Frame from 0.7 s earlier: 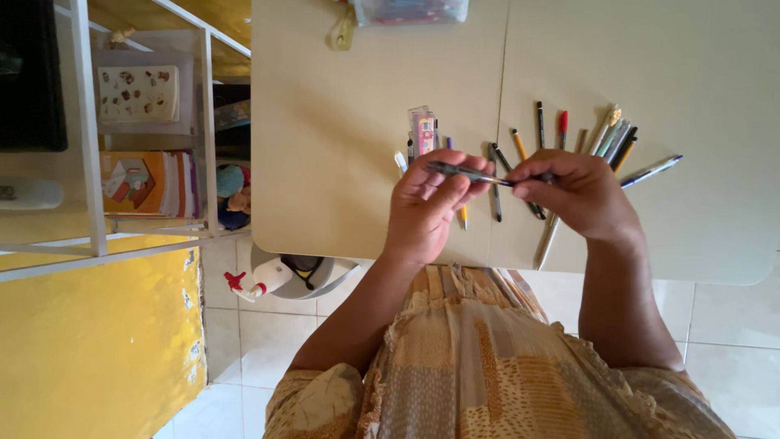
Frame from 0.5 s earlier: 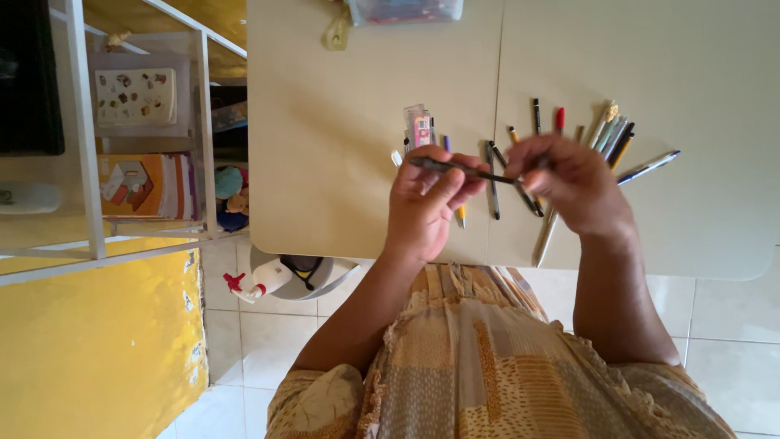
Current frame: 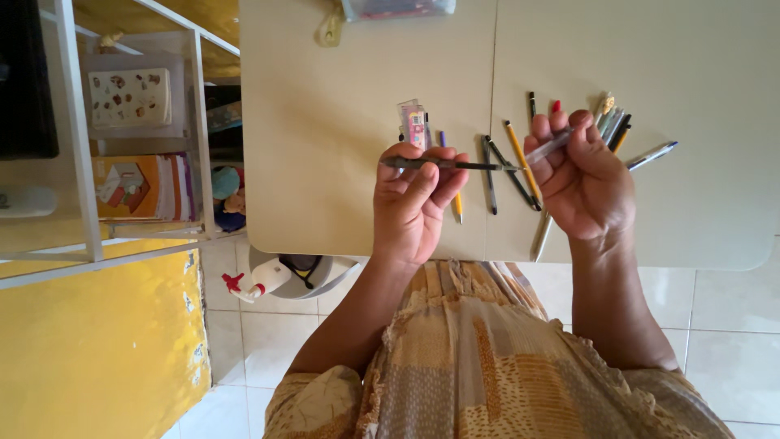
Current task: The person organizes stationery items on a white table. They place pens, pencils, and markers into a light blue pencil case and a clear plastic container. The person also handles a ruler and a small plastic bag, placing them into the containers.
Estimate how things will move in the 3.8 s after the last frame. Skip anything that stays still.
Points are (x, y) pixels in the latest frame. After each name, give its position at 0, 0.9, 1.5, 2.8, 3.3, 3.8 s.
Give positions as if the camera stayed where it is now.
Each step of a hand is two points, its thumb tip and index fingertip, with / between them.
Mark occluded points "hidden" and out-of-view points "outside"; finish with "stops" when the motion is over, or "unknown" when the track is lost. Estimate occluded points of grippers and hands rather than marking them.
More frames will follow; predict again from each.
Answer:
gray pen grip section with ink refill: (439, 163) (438, 154) (459, 158) (444, 167) (421, 164) (415, 170)
translucent pen barrel with clip: (551, 145) (536, 140) (519, 160) (491, 191) (488, 181) (488, 184)
left hand: (431, 171)/(417, 154) (440, 162)/(426, 147) (478, 162)/(467, 147) (462, 177)/(456, 162) (438, 170)/(431, 153) (435, 176)/(428, 158)
right hand: (582, 128)/(582, 122) (566, 133)/(571, 125) (520, 169)/(524, 149) (506, 167)/(503, 156) (556, 192)/(560, 178) (552, 204)/(563, 195)

